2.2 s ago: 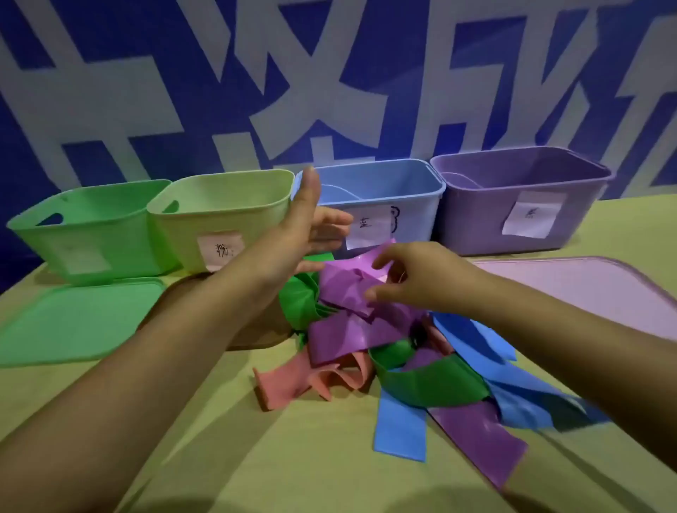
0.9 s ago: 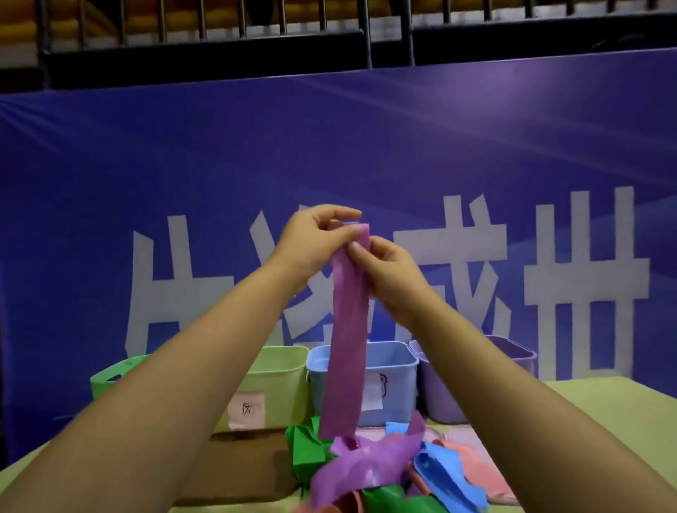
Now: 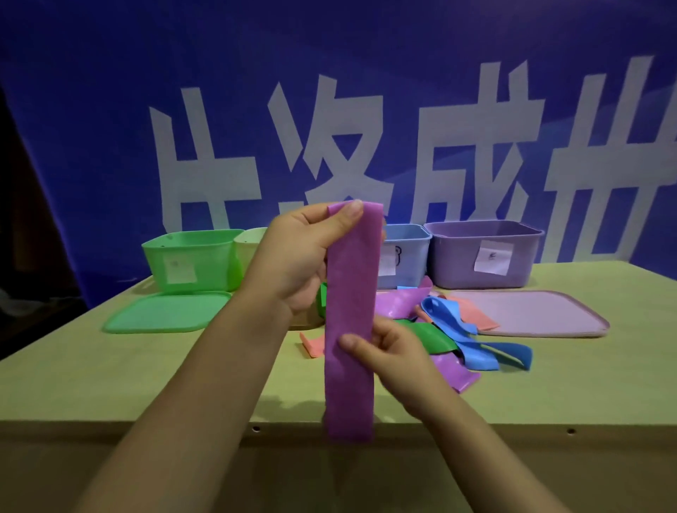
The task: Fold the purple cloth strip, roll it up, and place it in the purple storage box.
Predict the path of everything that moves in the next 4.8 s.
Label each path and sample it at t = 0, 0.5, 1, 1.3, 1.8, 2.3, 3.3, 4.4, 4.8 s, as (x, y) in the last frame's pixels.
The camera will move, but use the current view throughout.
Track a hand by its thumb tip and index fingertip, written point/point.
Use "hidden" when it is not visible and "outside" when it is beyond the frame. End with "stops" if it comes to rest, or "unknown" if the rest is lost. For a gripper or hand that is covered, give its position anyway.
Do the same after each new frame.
purple cloth strip: (351, 319) (318, 291) (320, 338) (318, 345) (321, 348) (323, 352) (313, 360) (328, 408) (366, 386)
purple cloth strip: (400, 303) (400, 303) (400, 303) (400, 303) (364, 309) (400, 250) (343, 355) (367, 397) hidden
left hand: (360, 211)/(369, 214) (295, 161)/(295, 149) (307, 225)/(315, 211) (294, 255)/(320, 248) (303, 269)/(325, 260) (306, 265)/(325, 245) (325, 255)/(331, 256) (354, 310)/(361, 295) (342, 311)/(370, 299)
right hand: (340, 341)/(337, 331) (326, 413)/(322, 403) (328, 451)/(325, 455) (363, 443)/(374, 460) (366, 308)/(368, 293) (386, 219)/(390, 213) (337, 298)/(341, 273) (377, 305)/(372, 295) (373, 302)/(374, 297)

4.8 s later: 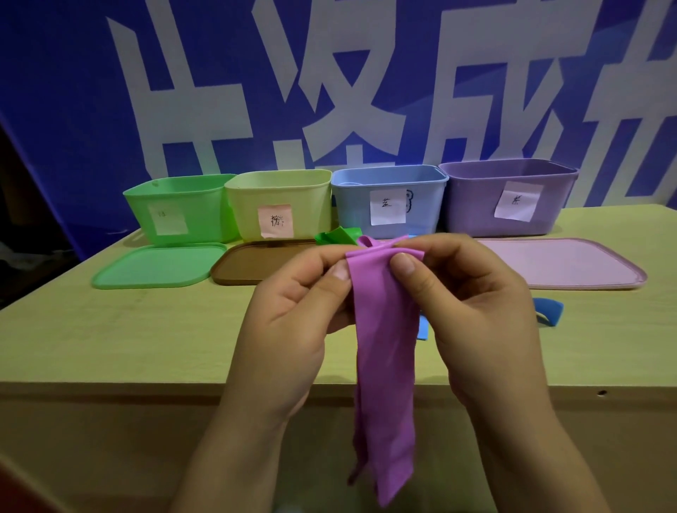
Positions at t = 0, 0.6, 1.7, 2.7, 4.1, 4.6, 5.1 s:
purple cloth strip: (383, 365) (371, 363) (348, 327) (305, 277) (321, 325) (323, 324) (337, 325)
purple cloth strip: (369, 248) (369, 248) (369, 248) (369, 248) (366, 241) (383, 210) (411, 168)
left hand: (350, 269)/(388, 254) (376, 274)/(380, 265) (344, 188)/(354, 175) (261, 115)/(278, 106) (285, 243)/(307, 230) (292, 244)/(309, 226) (322, 208)/(333, 205)
right hand: (392, 258)/(393, 251) (377, 270)/(407, 267) (330, 389)/(312, 386) (322, 430)/(301, 415) (364, 245)/(380, 240) (399, 176)/(395, 176) (418, 60)/(404, 43)

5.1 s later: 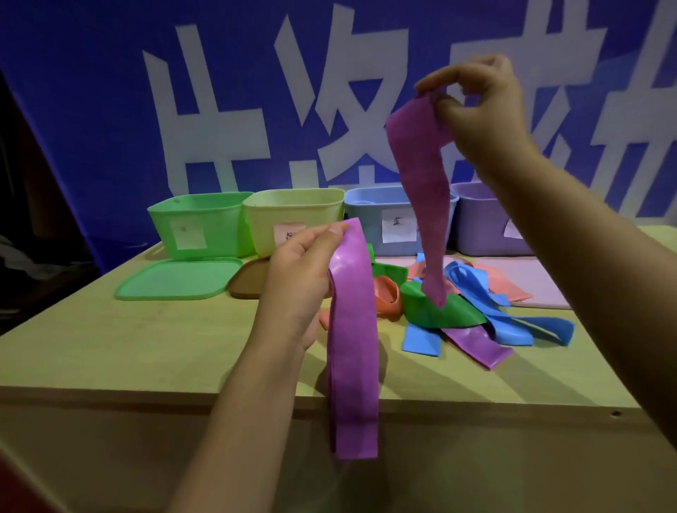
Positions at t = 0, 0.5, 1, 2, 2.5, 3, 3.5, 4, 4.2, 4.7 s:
purple cloth strip: (354, 338) (366, 407) (389, 434) (364, 386) (372, 385) (414, 392) (414, 389) (409, 402) (409, 408) (419, 407)
purple cloth strip: (424, 190) (393, 284) (380, 346) (397, 353) (420, 404) hidden hidden hidden hidden hidden
left hand: (342, 228)/(352, 225) (319, 186)/(379, 229) (385, 255)/(398, 262) (366, 279)/(396, 279) (382, 286)/(386, 257) (385, 281)/(414, 269) (424, 299)/(419, 270) (397, 299)/(418, 279) (411, 302)/(416, 279) (400, 287)/(418, 272)
right hand: (431, 94)/(419, 79) (414, 149)/(402, 121) (443, 214)/(448, 200) (439, 248)/(423, 238) (390, 287)/(390, 274) (408, 289)/(417, 278) (404, 291)/(414, 280) (405, 319)/(435, 309) (415, 314)/(472, 313) (424, 290)/(451, 280)

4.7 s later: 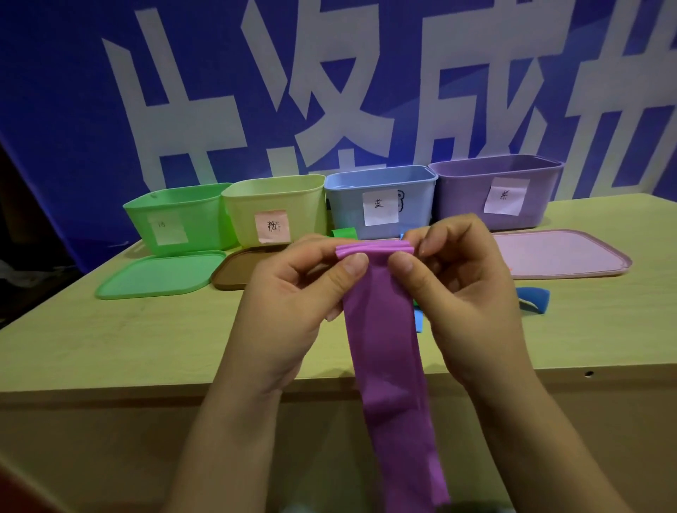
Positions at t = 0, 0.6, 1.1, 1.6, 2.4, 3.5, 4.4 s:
purple cloth strip: (388, 376) (357, 313) (345, 297) (304, 268) (317, 235) (295, 268) (323, 327)
left hand: (367, 262)/(384, 246) (341, 195)/(341, 172) (320, 152)/(322, 134) (240, 83)/(246, 74) (274, 46)/(291, 41) (251, 124)/(267, 116) (313, 215)/(329, 191)
right hand: (387, 262)/(416, 251) (353, 323)/(339, 317) (338, 348)/(330, 335) (339, 368)/(312, 373) (328, 309)/(343, 250) (313, 411)/(293, 397) (372, 449)/(344, 445)

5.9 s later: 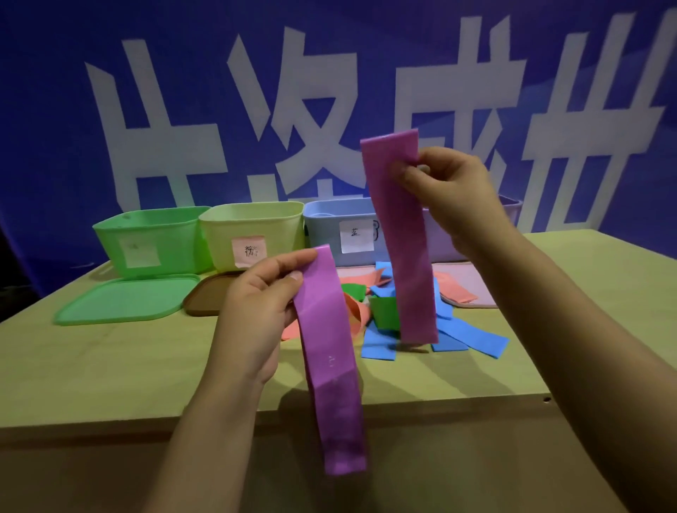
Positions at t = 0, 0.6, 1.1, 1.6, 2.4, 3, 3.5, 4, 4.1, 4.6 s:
purple cloth strip: (332, 358) (343, 357) (334, 380) (354, 387) (374, 391) (363, 394) (372, 403) (357, 381) (351, 370) (338, 352)
purple cloth strip: (404, 241) (390, 321) (359, 396) hidden hidden hidden hidden hidden hidden hidden
left hand: (300, 271)/(318, 252) (311, 264)/(327, 240) (339, 296)/(350, 272) (333, 300)/(326, 246) (350, 314)/(357, 283) (365, 308)/(368, 285) (350, 326)/(374, 306) (341, 272)/(362, 264) (342, 254)/(358, 246) (320, 224)/(330, 216)
right hand: (395, 165)/(389, 160) (393, 196)/(389, 191) (349, 306)/(354, 303) (360, 310)/(366, 321) (377, 313)/(385, 323) (373, 325)/(414, 324) (373, 330)/(400, 338) (352, 362)/(345, 359) (340, 379)/(329, 377) (334, 399)/(315, 400)

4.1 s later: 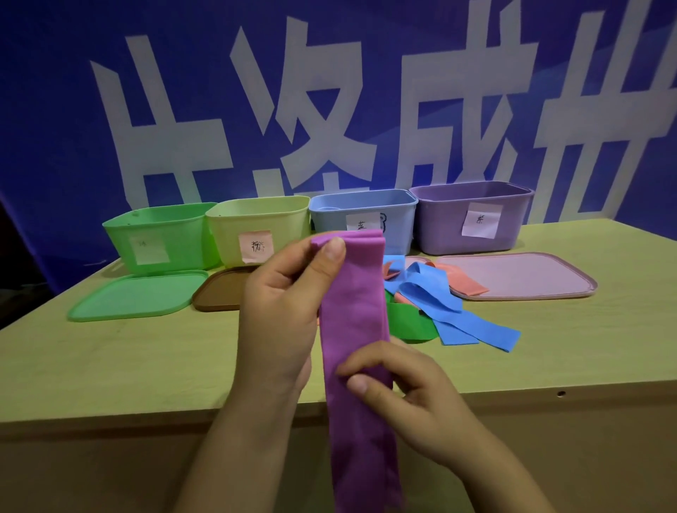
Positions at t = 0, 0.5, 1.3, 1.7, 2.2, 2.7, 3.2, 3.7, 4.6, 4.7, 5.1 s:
purple cloth strip: (358, 365) (344, 347) (320, 284) (317, 248) (387, 246) (539, 284) (559, 293) (543, 311) (556, 311) stops
left hand: (346, 247)/(363, 239) (323, 216)/(334, 207) (271, 118)/(299, 120) (255, 71)/(282, 73) (329, 106)/(340, 107) (497, 182)/(500, 182) (516, 219)/(517, 220) (505, 255)/(491, 258) (402, 272)/(400, 261) (382, 285)/(384, 270) (369, 294)/(373, 279)
right hand: (346, 374)/(335, 371) (341, 394)/(322, 395) (331, 421)/(306, 408) (333, 394)/(314, 375) (425, 361)/(414, 336) (565, 374)/(570, 345) (593, 337)/(583, 323) (583, 333)/(570, 328) (446, 303)/(445, 285) (434, 295)/(435, 271) (449, 270)/(443, 270)

